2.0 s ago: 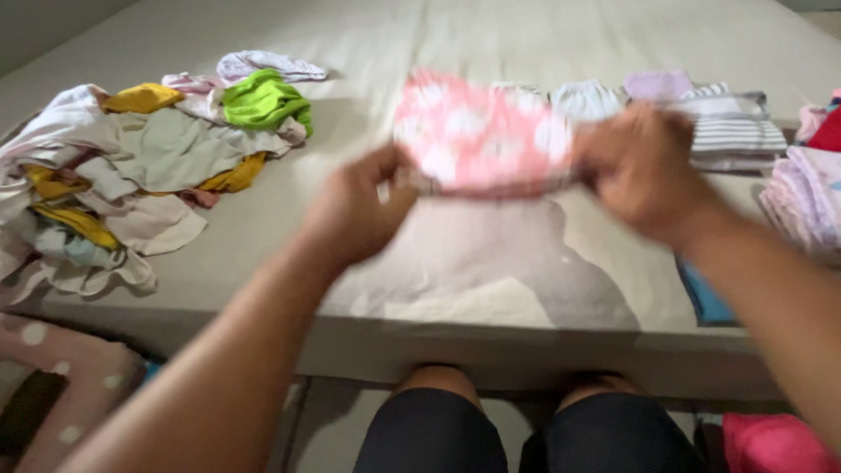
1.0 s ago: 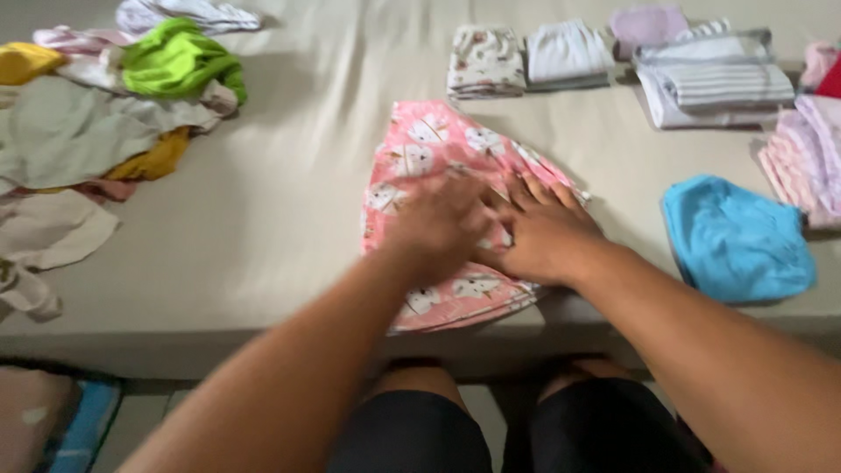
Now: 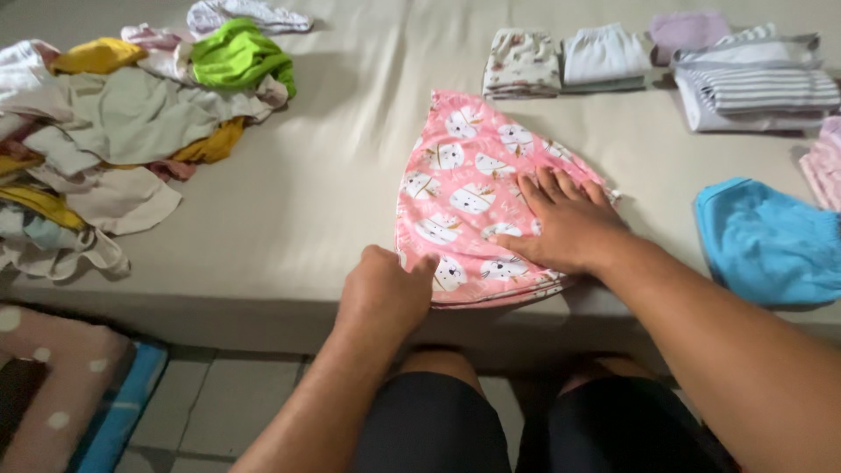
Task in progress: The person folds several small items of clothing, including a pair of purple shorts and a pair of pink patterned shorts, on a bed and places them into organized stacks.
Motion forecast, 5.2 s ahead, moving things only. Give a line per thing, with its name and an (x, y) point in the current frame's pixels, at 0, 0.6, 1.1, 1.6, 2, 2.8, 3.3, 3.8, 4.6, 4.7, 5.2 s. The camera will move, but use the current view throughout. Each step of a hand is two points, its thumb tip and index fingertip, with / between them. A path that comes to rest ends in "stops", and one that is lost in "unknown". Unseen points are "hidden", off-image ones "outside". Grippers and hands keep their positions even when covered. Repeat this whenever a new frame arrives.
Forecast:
pink patterned shorts: (486, 205) (500, 195) (500, 195) (500, 195) (518, 211) (501, 213) (505, 179) (503, 184) (527, 189) (523, 187) (531, 206)
left hand: (427, 261)/(393, 274) (495, 249)/(492, 208) (471, 159)/(464, 130) (452, 309)/(459, 238) (424, 301)/(439, 266) (428, 92)/(428, 109) (450, 129)/(442, 146) (446, 199)/(400, 188) (441, 262)/(466, 227) (444, 248)/(468, 218) (450, 281)/(482, 246)
right hand: (501, 243)/(527, 172) (502, 251)/(541, 172) (479, 244)/(522, 166) (579, 276)/(575, 195) (590, 267)/(593, 205) (599, 155)/(576, 174) (548, 160)/(550, 125) (538, 193)/(539, 149) (614, 233)/(584, 191) (614, 226)/(579, 188) (622, 246)/(595, 219)

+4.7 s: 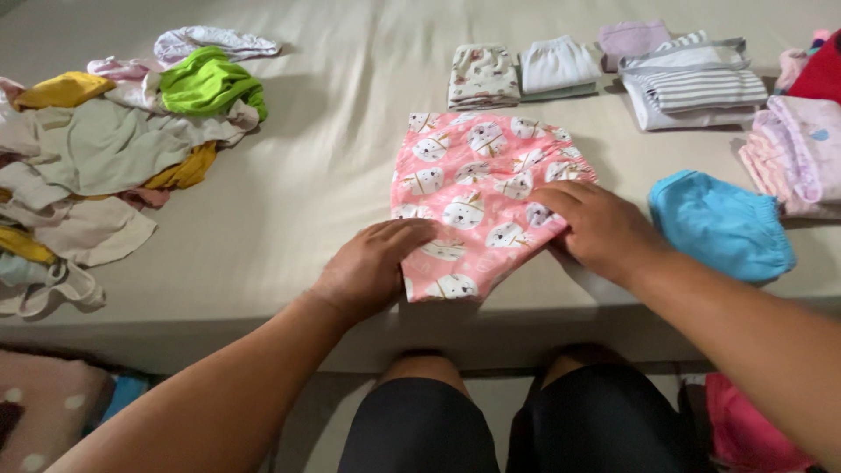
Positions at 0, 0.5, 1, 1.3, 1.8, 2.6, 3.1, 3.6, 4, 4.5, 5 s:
pink patterned shorts: (481, 197) (490, 215) (488, 196) (484, 190) (478, 191) (481, 197) (485, 197) (483, 197) (480, 197) stops
left hand: (414, 262)/(434, 231) (421, 292)/(449, 256) (431, 184)/(418, 226) (422, 176)/(416, 202) (415, 215)/(376, 218) (410, 255)/(383, 226) (399, 187)/(375, 183) (434, 157)/(423, 168) (447, 155)/(425, 158) (425, 154)/(400, 178) (408, 179)/(368, 191)
right hand: (573, 228)/(537, 195) (582, 246)/(554, 223) (554, 187)/(557, 190) (548, 173)/(556, 174) (547, 184)/(539, 164) (515, 220)/(511, 180) (521, 219)/(515, 177) (517, 216)/(512, 176) (515, 220)/(511, 176) (512, 218)/(510, 174) (514, 204)/(507, 170)

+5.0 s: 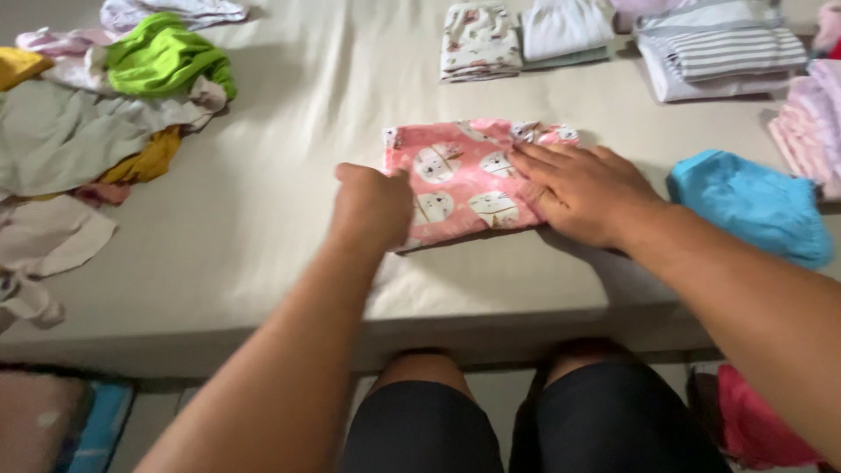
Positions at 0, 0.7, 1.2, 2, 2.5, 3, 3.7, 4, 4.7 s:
pink patterned shorts: (478, 181) (494, 173) (494, 180) (484, 177) (495, 185) (504, 239) (501, 212) (502, 216) (502, 209)
left hand: (403, 167)/(358, 180) (408, 171)/(375, 161) (421, 173)/(385, 156) (435, 158)/(433, 113) (440, 199)/(432, 164) (471, 386)/(470, 350) (426, 259)/(402, 237) (431, 261)/(424, 246) (425, 305)/(447, 252)
right hand: (522, 194)/(514, 154) (576, 171)/(591, 138) (509, 182)/(508, 151) (509, 161)/(516, 123) (562, 191)/(542, 176) (596, 293)/(573, 276) (570, 235)/(574, 226) (568, 242)/(573, 226) (590, 289)/(559, 237)

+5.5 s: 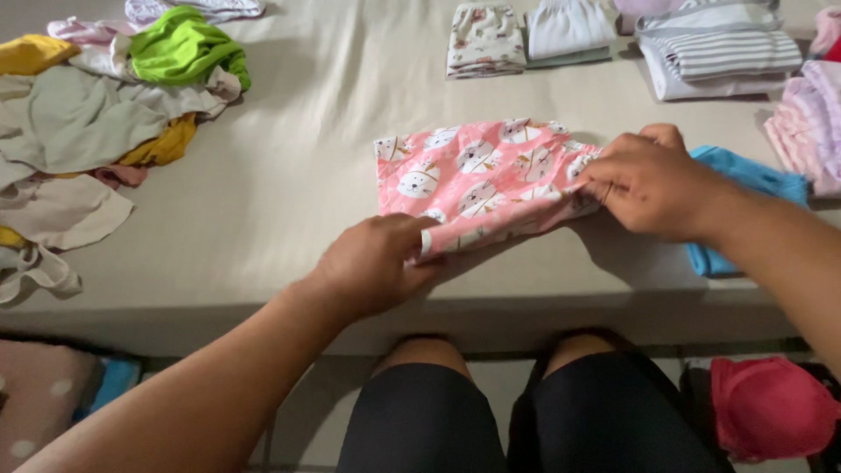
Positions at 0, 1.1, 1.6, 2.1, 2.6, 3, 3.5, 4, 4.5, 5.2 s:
pink patterned shorts: (484, 187) (478, 169) (484, 171) (480, 170) (481, 171) (485, 165) (483, 169) (480, 176) (483, 173) (479, 180)
left hand: (445, 263)/(430, 236) (404, 147)/(393, 170) (413, 150)/(397, 178) (403, 152)/(389, 168) (442, 163)/(426, 137) (409, 146)/(393, 139) (434, 180)/(417, 144) (401, 159)/(384, 184) (450, 212)/(455, 225) (470, 224)/(471, 177)
right hand: (591, 191)/(584, 182) (486, 198)/(493, 137) (534, 132)/(539, 130) (464, 195)/(479, 144) (481, 180)/(485, 139) (487, 141)/(494, 138) (485, 214)/(482, 165) (529, 133)/(549, 155) (492, 91)/(496, 68) (518, 261)/(479, 214)

